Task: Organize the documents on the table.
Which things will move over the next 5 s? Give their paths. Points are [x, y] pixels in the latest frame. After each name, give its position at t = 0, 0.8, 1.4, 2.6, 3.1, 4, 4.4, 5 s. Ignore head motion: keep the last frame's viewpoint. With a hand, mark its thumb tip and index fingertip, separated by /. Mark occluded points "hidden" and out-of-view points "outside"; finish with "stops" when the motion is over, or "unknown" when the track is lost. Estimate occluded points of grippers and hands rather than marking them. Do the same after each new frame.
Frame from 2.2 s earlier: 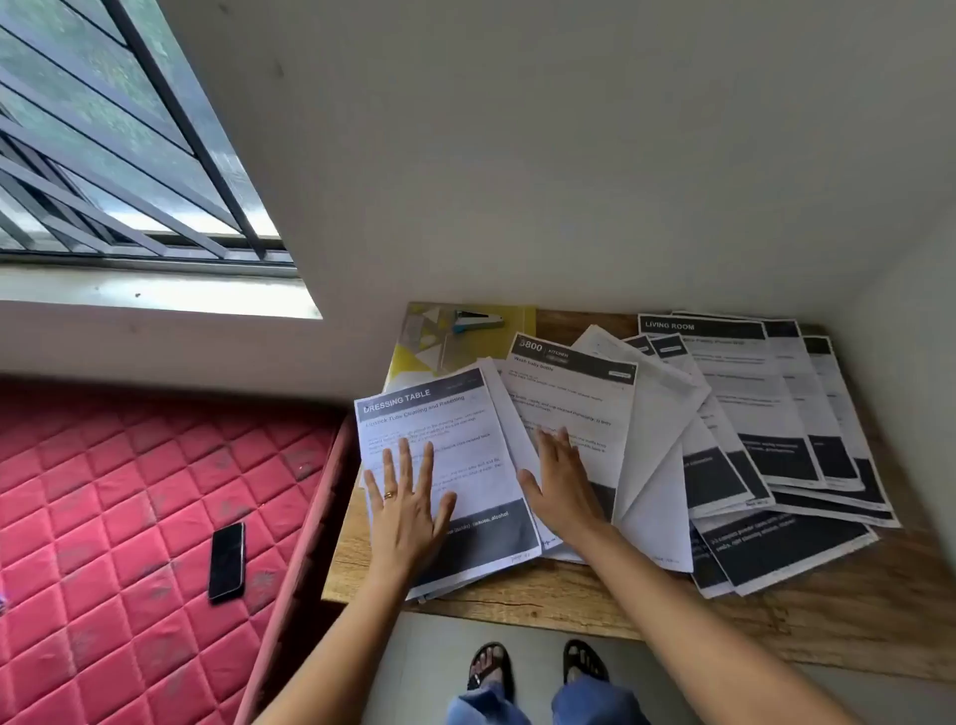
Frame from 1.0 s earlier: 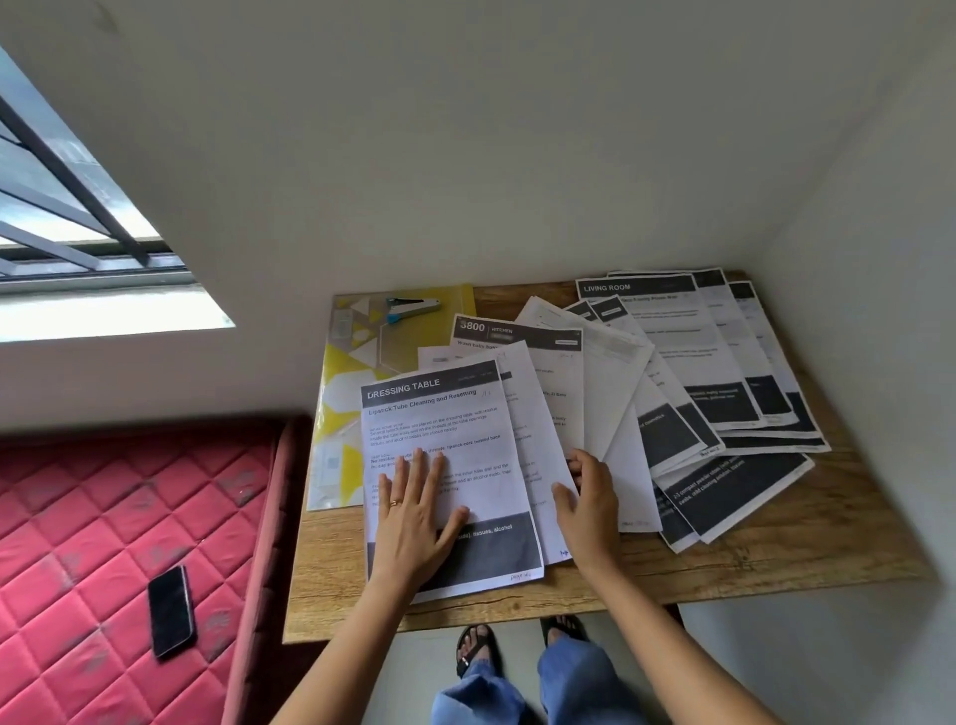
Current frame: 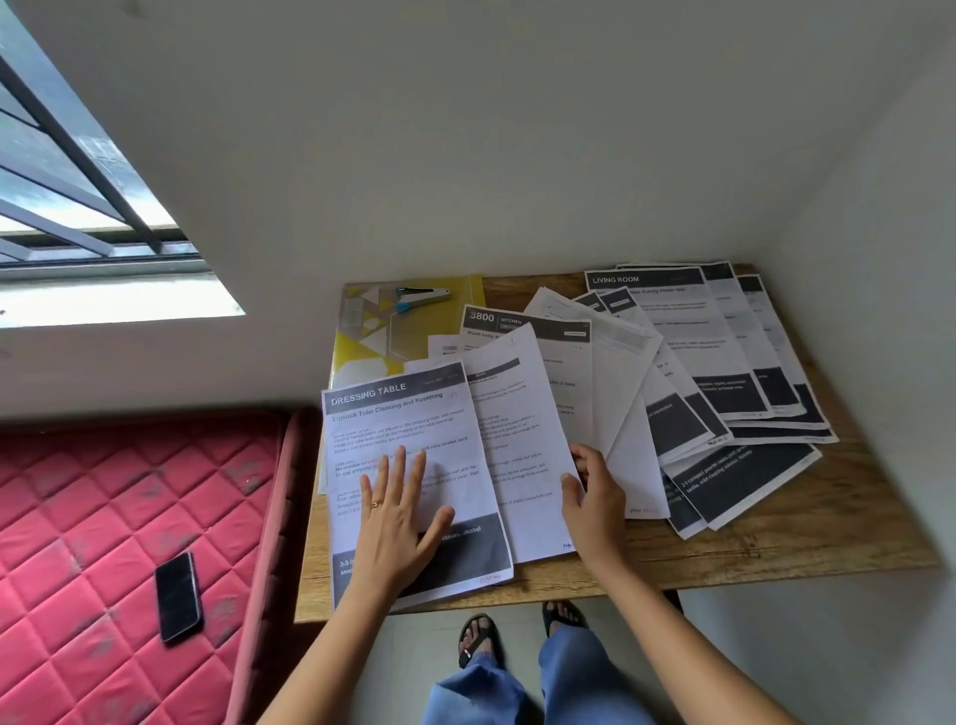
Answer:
"Dressing Table" printed sheet: [414, 481] [408, 488] [383, 497] stops
text sheet with thin dark header bar: [511, 442] [543, 440] [740, 447] [754, 454] stops
"3800" printed sheet: [556, 366] [556, 366] [556, 366] [630, 393] [624, 403] [655, 497] [638, 517] [637, 560]
mostly blank sheet with grey header: [618, 363] [618, 363] [618, 363] [618, 363] [618, 363] [618, 363] [578, 339] [585, 338]
left hand: [450, 503]/[419, 452] [498, 483]/[467, 431] [599, 463]/[559, 410] [542, 461]/[495, 423] [510, 477]/[468, 431] [595, 453]/[572, 395] [593, 440]/[577, 390] [591, 442]/[575, 392]
right hand: [568, 476]/[569, 451] [620, 464]/[623, 445] [830, 494]/[836, 475] [593, 456]/[620, 429] [637, 452]/[638, 441] [609, 439]/[614, 410] [638, 357]/[659, 329] [666, 317]/[664, 309]

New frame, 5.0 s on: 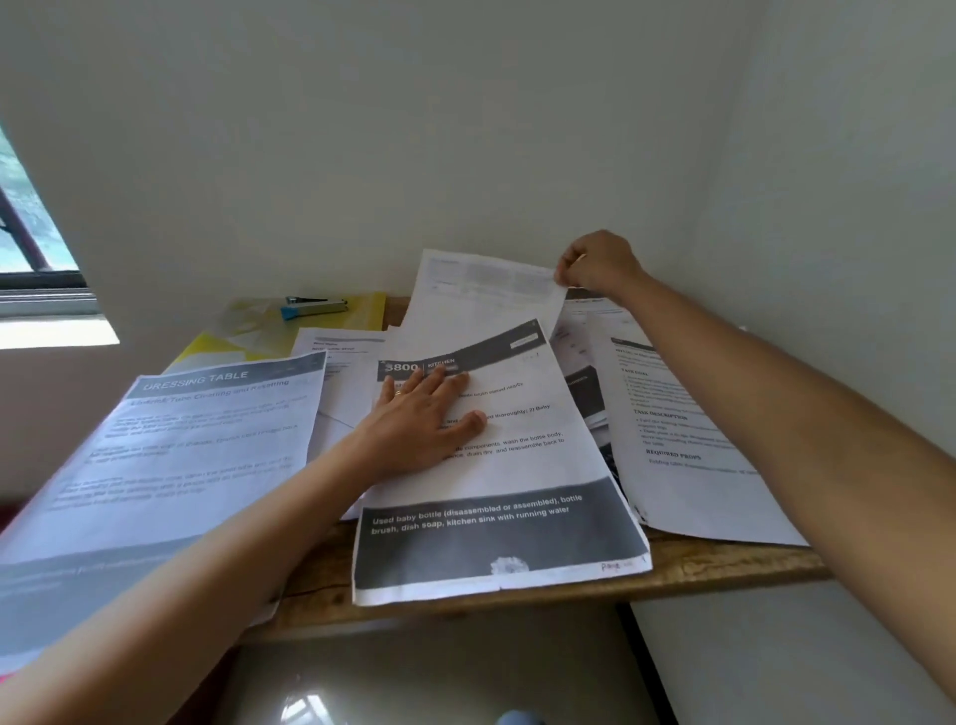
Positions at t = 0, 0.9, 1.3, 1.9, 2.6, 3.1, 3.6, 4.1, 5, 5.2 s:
"3800" printed sheet: [485, 456] [486, 451] [487, 452] [494, 484] stops
mostly blank sheet with grey header: [478, 311] [498, 290] [562, 228] [593, 175] [438, 378] [457, 374] [668, 388] [736, 443] [749, 441] [749, 441]
left hand: [481, 413]/[466, 367] [473, 408]/[458, 364] [477, 408]/[462, 365] [430, 247]/[443, 268] [361, 371]/[366, 361] [378, 367]/[382, 352] [549, 376]/[524, 326] [633, 439]/[615, 403] [527, 411]/[504, 369] [519, 430]/[496, 384]
right hand: [564, 282]/[562, 276] [565, 291]/[568, 277] [651, 199]/[657, 182] [724, 108]/[720, 96] [508, 349]/[528, 319] [535, 365]/[549, 337] [744, 357]/[726, 349] [704, 422]/[700, 372] [627, 360]/[626, 340] [561, 335]/[579, 315]

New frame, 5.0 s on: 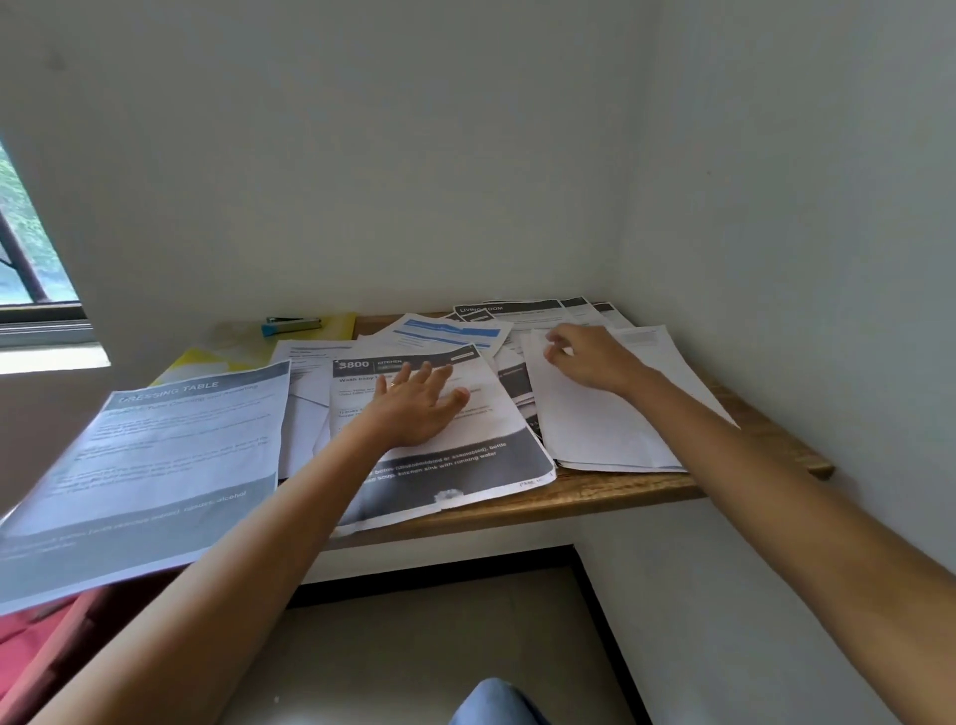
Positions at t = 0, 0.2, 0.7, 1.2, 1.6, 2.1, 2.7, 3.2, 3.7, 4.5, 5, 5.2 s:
"3800" printed sheet: [430, 433] [430, 433] [430, 433] [430, 433] [430, 433] [430, 433] [430, 433] [430, 433] [430, 433] [430, 433] [403, 407] [402, 407]
sheet with blue header bars: [445, 335] [445, 335] [426, 324] [424, 295] [520, 229] [609, 351] [626, 402] [625, 401] [632, 393] stops
text sheet with thin grey header bar: hidden hidden hidden hidden [421, 339] [421, 339] [421, 339] [421, 339] [421, 339] [411, 332] [411, 301] [408, 295]
left hand: [464, 390]/[449, 362] [458, 406]/[443, 375] [457, 406]/[443, 377] [453, 401]/[437, 373] [456, 388]/[436, 356] [540, 363]/[516, 335] [561, 404]/[532, 376] [570, 421]/[551, 386] [479, 383]/[463, 356] [460, 405]/[445, 375] [448, 384]/[411, 337] [438, 372]/[386, 330]
right hand: [546, 349]/[548, 336] [496, 334]/[513, 320] [476, 331]/[509, 309] [484, 305]/[491, 296] [599, 208]/[597, 204] [658, 301]/[653, 307] [588, 389]/[591, 358] [599, 391]/[602, 361] [544, 346]/[548, 335] [472, 345]/[489, 350] [481, 326]/[494, 339] [466, 327]/[472, 337]

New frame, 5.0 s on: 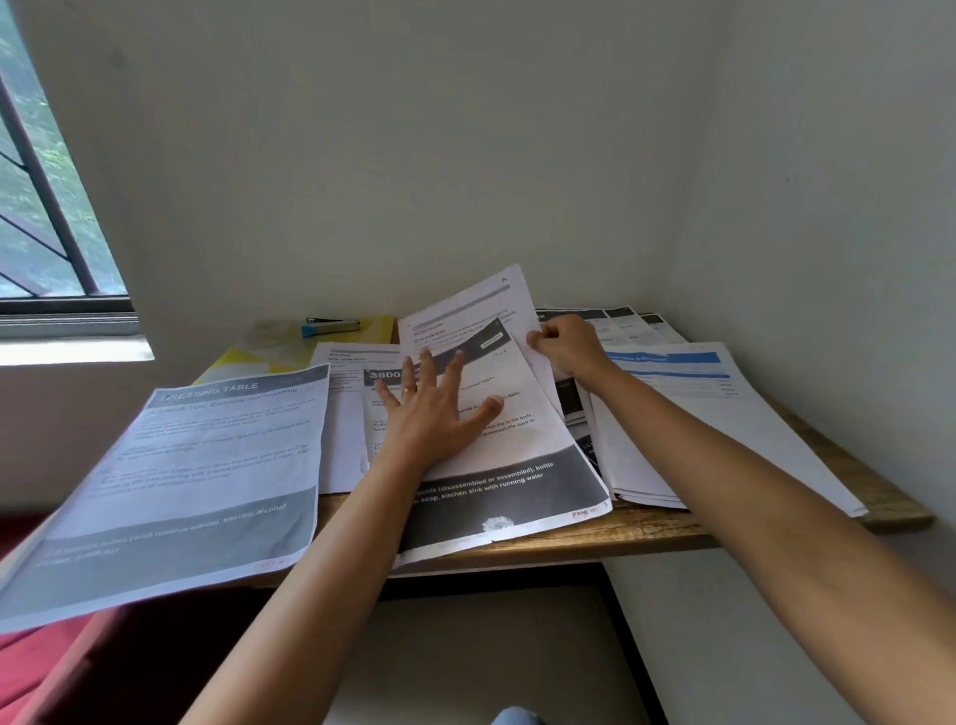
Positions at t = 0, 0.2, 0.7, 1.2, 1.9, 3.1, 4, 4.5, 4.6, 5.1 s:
"3800" printed sheet: [478, 441] [475, 437] [480, 412] [488, 395] [467, 476] stops
text sheet with thin grey header bar: [475, 314] [472, 308] [479, 285] [618, 461] [602, 532] hidden hidden hidden hidden hidden
half-filled text sheet with grey header bar: [345, 404] [345, 404] [345, 404] [345, 404] [345, 404] [378, 364] [461, 251] [550, 245] [537, 290] [537, 321]
left hand: [497, 398]/[458, 346] [486, 385]/[432, 337] [441, 348]/[373, 315] [416, 384]/[404, 370] [424, 410]/[393, 373] [474, 422]/[463, 388] [469, 422]/[456, 389] [466, 411]/[446, 383] [458, 401]/[434, 381] [451, 399]/[437, 386]
right hand: [529, 336]/[544, 351] [515, 337]/[520, 348] [527, 353]/[532, 340] [569, 361]/[544, 348] [515, 405]/[519, 405] [440, 351]/[466, 342] [545, 206]/[548, 201] [638, 200]/[645, 190] [611, 238]/[617, 233] [581, 270]/[578, 266]

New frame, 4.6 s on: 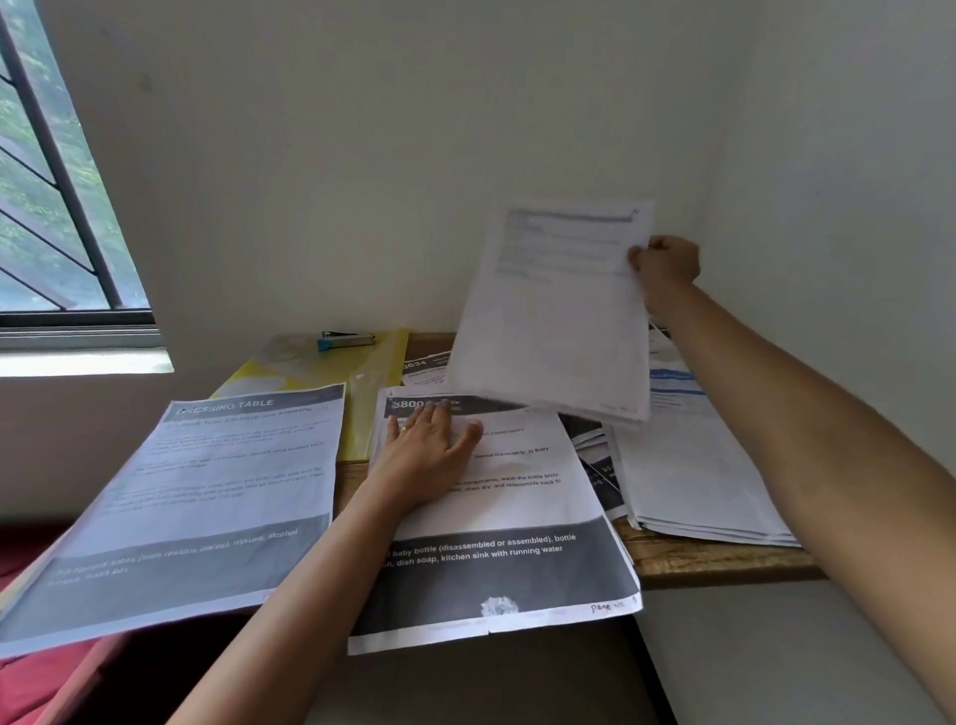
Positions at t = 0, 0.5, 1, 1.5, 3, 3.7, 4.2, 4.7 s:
half-filled text sheet with grey header bar: [557, 306] [557, 338] [557, 368] [555, 374] [457, 500] [484, 503] stops
left hand: [475, 420]/[450, 398] [468, 417]/[454, 403] [472, 424]/[452, 402] [470, 421]/[455, 409] [403, 460]/[383, 407] [457, 482]/[455, 437] [460, 482]/[458, 436] [476, 484]/[461, 435]
right hand: [632, 252]/[639, 247] [601, 284]/[598, 280] [580, 321]/[603, 319] [530, 433]/[524, 407] [511, 515]/[505, 460] [585, 404]/[609, 401] [583, 417]/[623, 402] [585, 401]/[630, 387]

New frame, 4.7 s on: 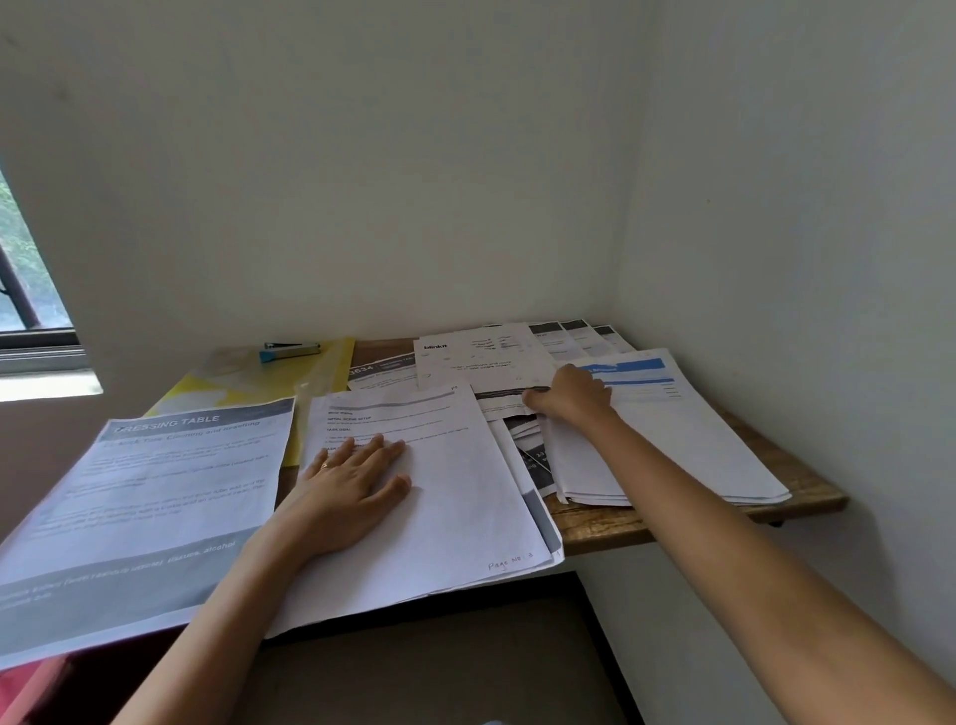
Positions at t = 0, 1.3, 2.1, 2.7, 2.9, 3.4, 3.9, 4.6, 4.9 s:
blinkit flyer sheet: [485, 366] [510, 364] [525, 349] [523, 326] [523, 305] [508, 248] [585, 347] [627, 428] [646, 429]
left hand: [414, 474]/[403, 433] [470, 359]/[432, 356] [462, 344]/[454, 336] [460, 311]/[460, 313] [460, 294]/[460, 294] [447, 260]/[446, 261] [514, 334]/[509, 334] [545, 386]/[522, 367] [521, 380]/[489, 370]
right hand: [520, 396]/[561, 380] [519, 398]/[522, 375] [522, 393]/[537, 371] [532, 382]/[552, 359] [537, 375]/[560, 349] [582, 316]/[604, 312] [677, 369]/[694, 352] [611, 430]/[620, 395] [620, 436]/[637, 407]

